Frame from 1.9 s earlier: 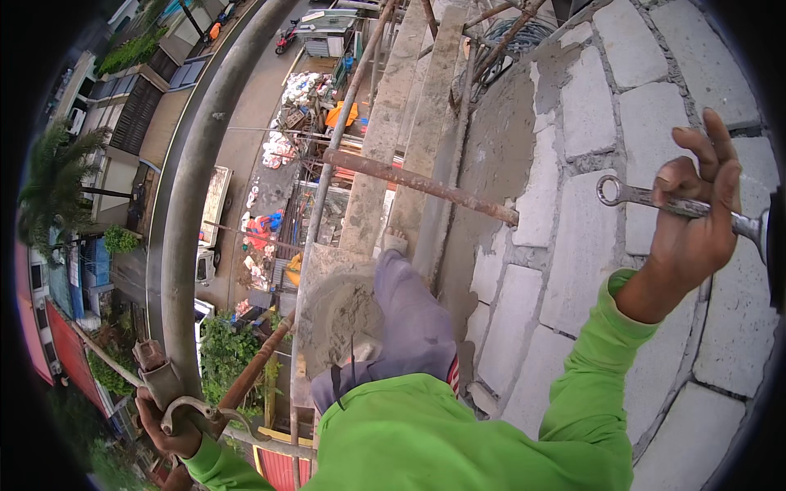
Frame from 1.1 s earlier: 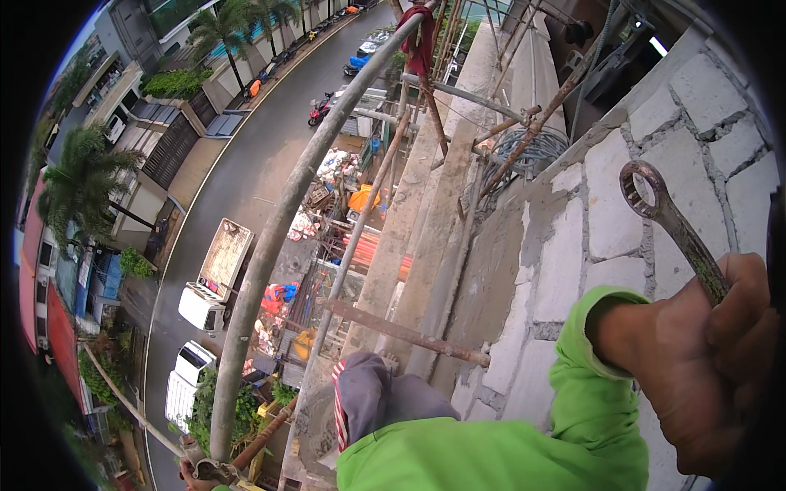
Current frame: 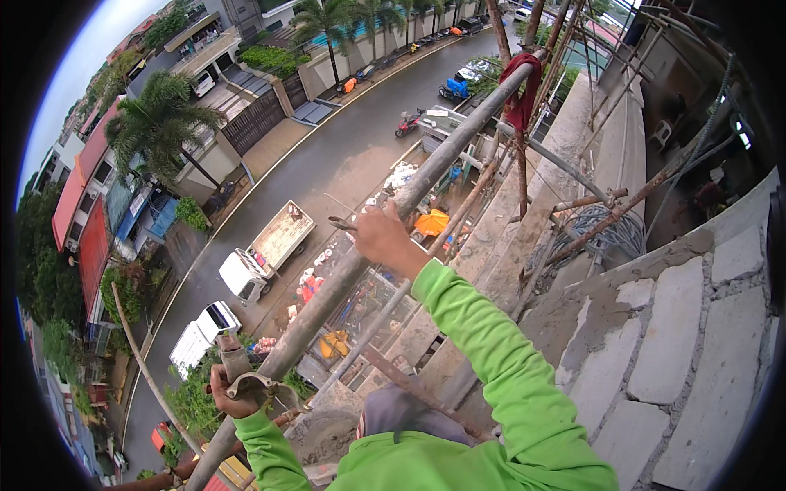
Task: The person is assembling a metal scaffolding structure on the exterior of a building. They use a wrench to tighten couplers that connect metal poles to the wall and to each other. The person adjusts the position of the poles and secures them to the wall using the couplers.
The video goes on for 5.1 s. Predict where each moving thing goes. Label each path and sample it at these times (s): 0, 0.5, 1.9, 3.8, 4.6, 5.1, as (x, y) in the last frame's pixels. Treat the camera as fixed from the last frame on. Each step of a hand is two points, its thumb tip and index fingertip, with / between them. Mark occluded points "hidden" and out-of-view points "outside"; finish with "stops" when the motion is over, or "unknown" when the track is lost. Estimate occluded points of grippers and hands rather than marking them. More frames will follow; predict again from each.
steel combination wrench: (348, 227) (336, 245) (347, 221) outside outside outside
metal scaffold swivel coupler: (248, 381) (252, 372) (403, 470) outside outside outside
left hand: (210, 372)/(227, 380) (239, 370)/(237, 363) outside/(370, 485) unknown
right hand: (351, 228)/(360, 229) (349, 245)/(352, 248) (366, 226)/(374, 219) outside outside outside

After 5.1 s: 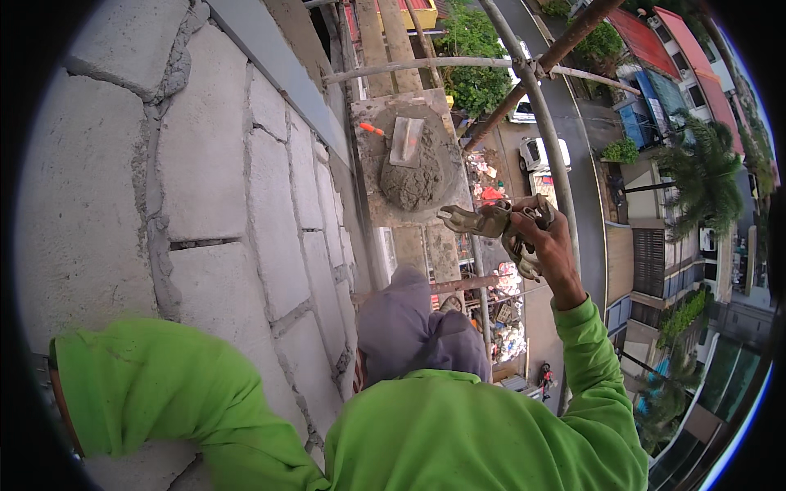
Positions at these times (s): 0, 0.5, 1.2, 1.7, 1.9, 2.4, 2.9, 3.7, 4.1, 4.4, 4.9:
steel combination wrench: (542, 211) (569, 241) (536, 213) outside hidden hidden hidden hidden hidden hidden hidden
metal scaffold swivel coupler: (501, 227) (525, 251) (495, 228) (240, 55) hidden hidden hidden hidden hidden hidden hidden
right hand: (516, 217)/(517, 214) (545, 244)/(542, 243) (518, 222)/(518, 219) outside/(307, 8) unknown

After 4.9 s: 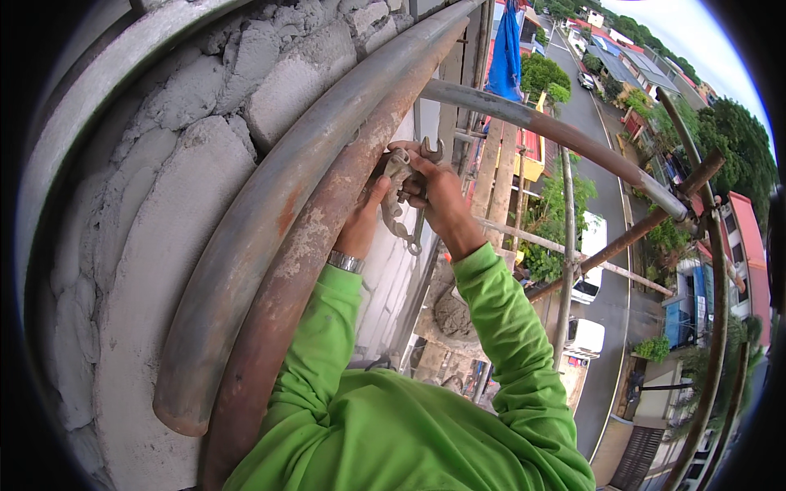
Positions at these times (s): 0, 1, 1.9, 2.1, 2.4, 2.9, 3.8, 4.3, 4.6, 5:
steel combination wrench: (422, 196) (473, 215) (526, 173) (529, 174) (519, 177) (512, 157) (536, 95) (527, 49) (497, 74) (465, 103)
metal scaffold swivel coupler: (395, 178) (448, 184) (509, 144) (514, 142) (504, 149) (485, 140) (503, 103) (502, 61) (484, 73) (471, 69)
left hand: (381, 178)/(378, 169) (448, 194)/(424, 167) (492, 127)/(500, 117) (503, 127)/(514, 117) (483, 133)/(499, 125) (481, 104)/(486, 108) (519, 44)/(517, 51) (525, 18)/(533, 19) (504, 47)/(508, 47) (471, 51)/(465, 57)
right hand: (411, 154)/(395, 150) (472, 178)/(462, 170) (531, 134)/(519, 128) (533, 136)/(523, 128) (527, 139)/(515, 134) (506, 138)/(493, 135) (517, 96)/(520, 108) (509, 52)/(511, 50) (485, 80)/(494, 79) (465, 106)/(488, 89)

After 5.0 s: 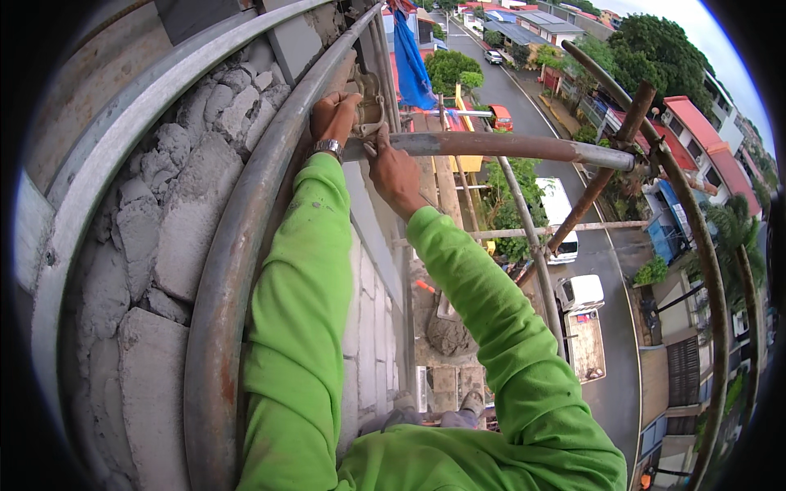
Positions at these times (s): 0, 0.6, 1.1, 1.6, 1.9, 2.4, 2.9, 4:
steel combination wrench: (372, 151) (370, 156) (371, 161) (385, 176) (387, 195) (366, 218) (372, 201) (370, 214)
left hand: (359, 95)/(356, 103) (379, 131)/(354, 128) (383, 126)/(351, 132) (383, 130)/(348, 106) (383, 137)/(355, 114) (381, 137)/(367, 129) (383, 137)/(367, 126) (388, 139)/(375, 136)
right hand: (373, 154)/(390, 126) (368, 164)/(381, 129) (362, 168)/(386, 131) (368, 170)/(371, 174) (372, 166)/(372, 167) (379, 169)/(373, 172) (373, 173)/(373, 169) (380, 174)/(373, 171)

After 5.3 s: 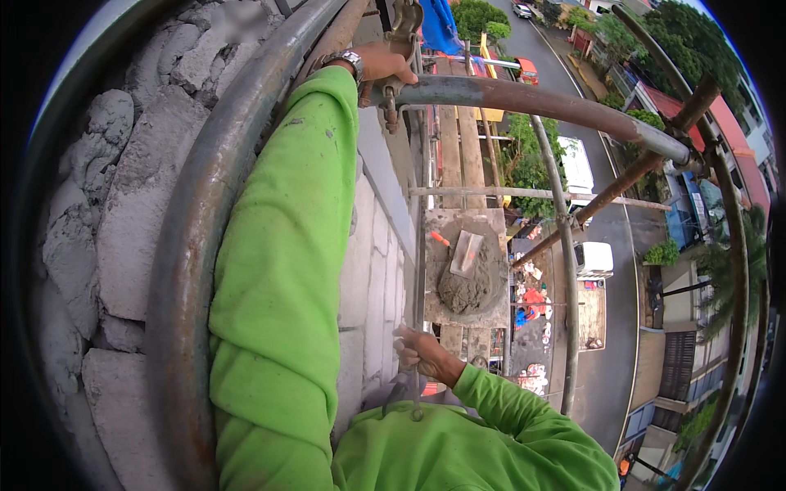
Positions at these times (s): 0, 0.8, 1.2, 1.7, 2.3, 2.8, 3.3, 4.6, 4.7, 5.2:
steel combination wrench: (410, 368) (413, 181) (415, 176) (417, 172) (416, 173) (418, 169) (429, 175) (414, 38) (416, 35) (446, 49)
left hand: (413, 80)/(394, 77) (416, 80)/(397, 74) (410, 83)/(375, 37) (375, 107)/(401, 61) (371, 99)/(394, 61) (381, 102)/(393, 64) (379, 100)/(395, 63) (416, 87)/(406, 68) (421, 90)/(410, 76) (455, 82)/(435, 62)
right hand: (402, 327)/(395, 336) (410, 179)/(391, 188) (406, 178)/(391, 186) (408, 180)/(397, 189) (409, 179)/(398, 189) (417, 196)/(420, 194) (426, 182)/(433, 181) (402, 55)/(397, 48) (404, 56)/(400, 48) (424, 52)/(417, 47)

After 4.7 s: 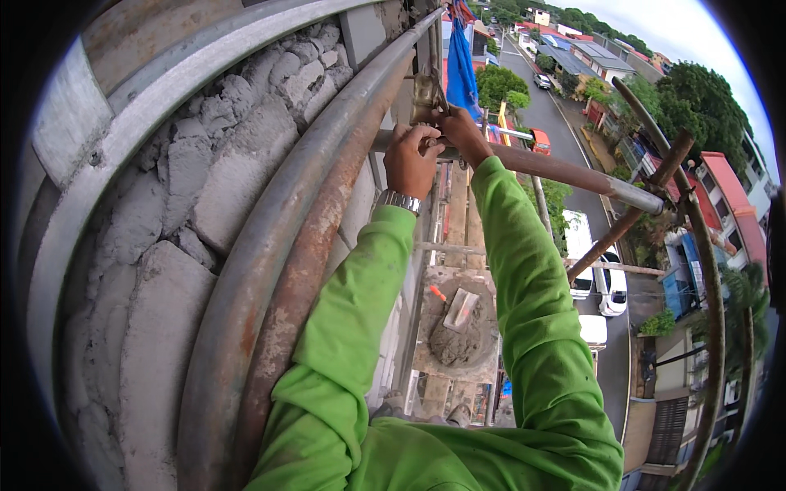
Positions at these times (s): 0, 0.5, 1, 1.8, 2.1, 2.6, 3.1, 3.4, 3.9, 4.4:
steel combination wrench: (442, 103) (463, 117) (466, 120) (464, 123) (479, 119) (481, 114) (482, 119) (459, 117) (473, 124) (468, 127)
metal scaffold swivel coupler: (425, 108) (418, 111) (418, 114) (425, 118) (429, 115) (432, 126) (435, 128) (417, 112) (411, 110) (411, 109)
left hand: (441, 147)/(435, 135) (466, 144)/(454, 127) (453, 142)/(448, 129) (444, 146)/(427, 113) (432, 136)/(421, 125) (404, 115)/(409, 122) (407, 113)/(402, 121) (447, 140)/(437, 133) (453, 126)/(441, 114) (448, 140)/(423, 108)
right hand: (431, 119)/(428, 112) (446, 118)/(441, 113) (451, 109)/(443, 125) (446, 119)/(433, 126) (464, 102)/(454, 100) (476, 96)/(459, 97) (460, 106)/(461, 99) (437, 105)/(436, 97) (455, 106)/(445, 110) (446, 115)/(443, 118)

